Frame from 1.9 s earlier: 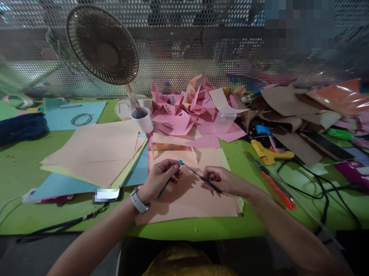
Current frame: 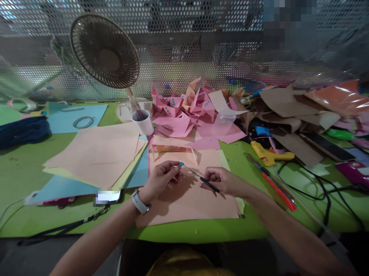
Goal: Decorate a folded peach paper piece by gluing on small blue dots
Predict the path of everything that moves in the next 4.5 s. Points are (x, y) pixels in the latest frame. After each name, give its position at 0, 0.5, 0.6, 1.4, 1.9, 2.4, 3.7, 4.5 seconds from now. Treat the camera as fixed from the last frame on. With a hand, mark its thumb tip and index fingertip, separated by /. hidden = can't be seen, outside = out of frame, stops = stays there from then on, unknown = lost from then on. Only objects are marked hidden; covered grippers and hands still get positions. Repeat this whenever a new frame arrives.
left hand: (182, 167)/(181, 166) (181, 166)/(181, 164) (180, 164)/(181, 163) (181, 165)/(181, 162) (181, 166)/(180, 164) (182, 166)/(181, 164) (176, 160)/(180, 160) (181, 164)/(179, 168)

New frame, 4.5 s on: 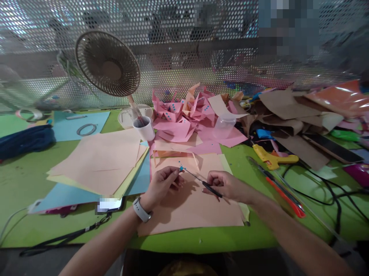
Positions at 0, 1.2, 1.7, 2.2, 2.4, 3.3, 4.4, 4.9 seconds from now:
blue paper strip: (176, 174) (176, 171) (177, 172) (176, 172) (176, 173) (172, 181) (172, 182) (175, 174)

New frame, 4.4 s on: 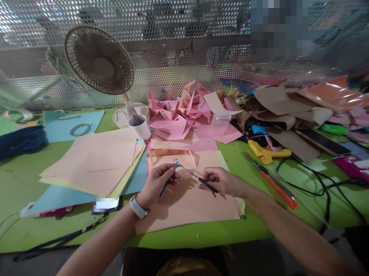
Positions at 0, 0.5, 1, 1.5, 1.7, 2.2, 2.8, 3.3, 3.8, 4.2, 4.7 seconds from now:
blue paper strip: (169, 179) (172, 172) (173, 172) (172, 172) (172, 172) (172, 172) (172, 172) (172, 172) (172, 172) (170, 176) (169, 179)

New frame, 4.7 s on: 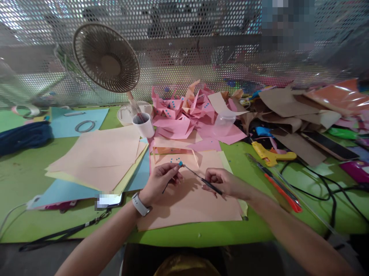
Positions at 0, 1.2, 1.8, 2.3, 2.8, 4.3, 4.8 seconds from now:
blue paper strip: (172, 177) (172, 177) (172, 178) (172, 177) (175, 172) stops

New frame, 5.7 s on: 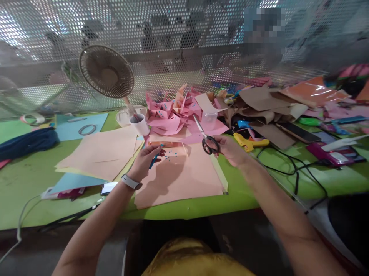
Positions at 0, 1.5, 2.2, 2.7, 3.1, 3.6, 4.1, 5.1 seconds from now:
black-handled scissors: (206, 139) (215, 155) stops
blue paper strip: (155, 156) (199, 138) stops
clear plastic cup: (209, 120) (209, 120) (209, 120) (209, 120) (209, 120) (200, 112) stops
left hand: (163, 148)/(164, 148) (160, 157)/(162, 153) (166, 175)/(173, 172) (167, 176)/(169, 176) (168, 177)/(172, 175) stops
right hand: (205, 143)/(206, 148) (256, 149)/(255, 148) (202, 149)/(201, 150) (205, 146)/(205, 147) (210, 132)/(209, 127) (198, 130)/(198, 129) (187, 125)/(184, 125) unknown

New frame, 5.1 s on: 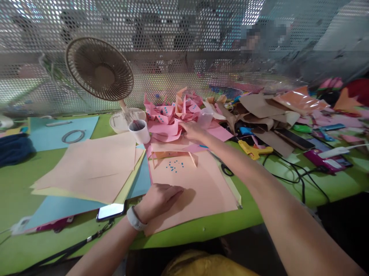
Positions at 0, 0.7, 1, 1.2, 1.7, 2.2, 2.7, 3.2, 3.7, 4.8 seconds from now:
folded peach paper piece: (173, 156) (173, 156) (173, 156) (173, 156) (173, 156) (173, 156) (168, 154) (173, 155) (159, 142) (183, 162)
metal tweezers: hidden (209, 144) (199, 222) (190, 209) (189, 185) (199, 185) (184, 141) (206, 146) (216, 158) (211, 163)
left hand: (180, 193)/(184, 191) (175, 185)/(178, 179) (206, 228)/(202, 216) (198, 204)/(195, 211) (184, 174)/(190, 181) (186, 174)/(189, 188) (148, 153)/(152, 154) (146, 153)/(158, 156) (158, 166)/(158, 166) (176, 189)/(173, 171)

